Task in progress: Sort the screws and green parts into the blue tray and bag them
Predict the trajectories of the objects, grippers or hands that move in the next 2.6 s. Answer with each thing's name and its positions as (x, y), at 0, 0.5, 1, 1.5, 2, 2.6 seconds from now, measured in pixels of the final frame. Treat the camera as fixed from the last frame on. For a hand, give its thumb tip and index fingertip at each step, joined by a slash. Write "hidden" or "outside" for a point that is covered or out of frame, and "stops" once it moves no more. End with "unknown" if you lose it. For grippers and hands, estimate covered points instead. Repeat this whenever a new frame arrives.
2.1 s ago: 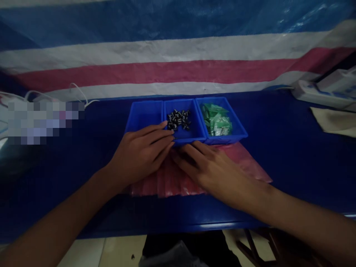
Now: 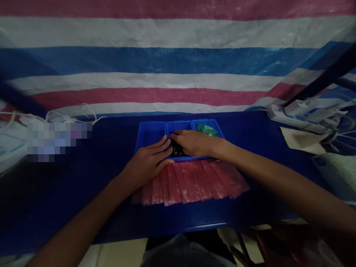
right hand: (178, 142)/(172, 142) (181, 143)/(175, 143) (179, 146)/(177, 147) (181, 145)/(177, 151) (185, 143)/(178, 145) (184, 140)/(174, 145)

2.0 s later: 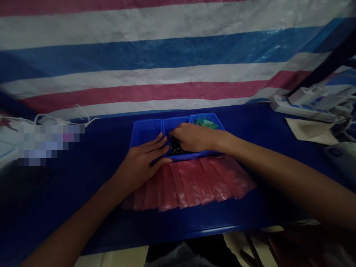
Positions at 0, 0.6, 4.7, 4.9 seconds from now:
pink zip bag: (239, 177) (239, 177) (171, 155) (170, 145)
left hand: (171, 159)/(173, 148) (171, 159)/(174, 149) (165, 159)/(172, 159) (166, 151)/(162, 137)
right hand: (180, 140)/(174, 143) (180, 137)/(170, 143) (190, 168)/(186, 168) (191, 161)/(184, 156)

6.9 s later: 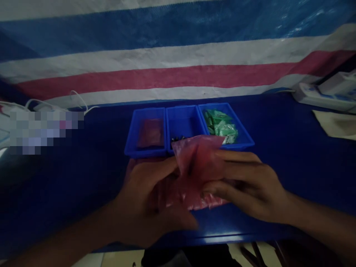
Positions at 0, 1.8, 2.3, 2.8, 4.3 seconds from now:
pink zip bag: (196, 169) hidden (188, 132) (175, 152) (144, 116)

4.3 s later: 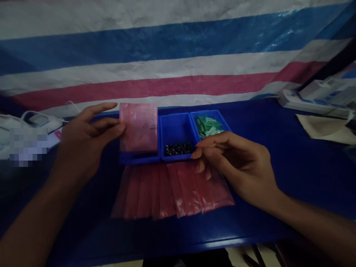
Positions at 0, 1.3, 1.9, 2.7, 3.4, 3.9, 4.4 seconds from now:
pink zip bag: (139, 128) (151, 151) hidden hidden hidden hidden hidden
pink zip bag: (215, 190) (185, 189) (139, 136) (160, 160) (186, 151) (187, 158) (175, 148)
fanned stack of pink zip bags: (166, 191) hidden (170, 180) (176, 202) stops
left hand: (133, 128)/(122, 109) (187, 200)/(189, 161) (139, 128)/(126, 116) (172, 186)/(166, 135) unknown
right hand: (201, 150)/(196, 150) (201, 191)/(209, 201) (139, 253)/(116, 217) (189, 179)/(186, 123) (216, 161)/(214, 152) (216, 159)/(208, 146) unknown

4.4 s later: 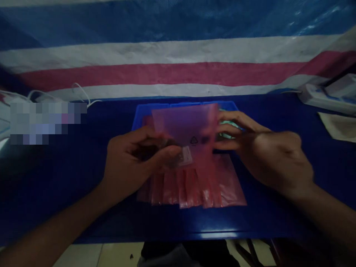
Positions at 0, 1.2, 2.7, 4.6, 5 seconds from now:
pink zip bag: (186, 137) (154, 121) (154, 121) hidden hidden
pink zip bag: (227, 182) (227, 182) (202, 154) (185, 128) (155, 110)
left hand: (179, 146)/(170, 145) (166, 143)/(167, 129) (191, 190)/(190, 127) (180, 143)/(170, 134) (154, 124)/(145, 121)

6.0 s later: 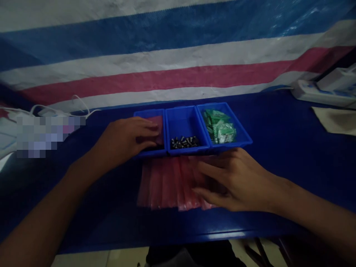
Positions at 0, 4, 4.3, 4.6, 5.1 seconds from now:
pink zip bag: (204, 182) (185, 133) (176, 144) (176, 131) (144, 127)
right hand: (192, 187)/(200, 180) (225, 146)/(230, 145) (211, 176)/(197, 171) (206, 158)/(190, 141) (209, 155)/(194, 157)

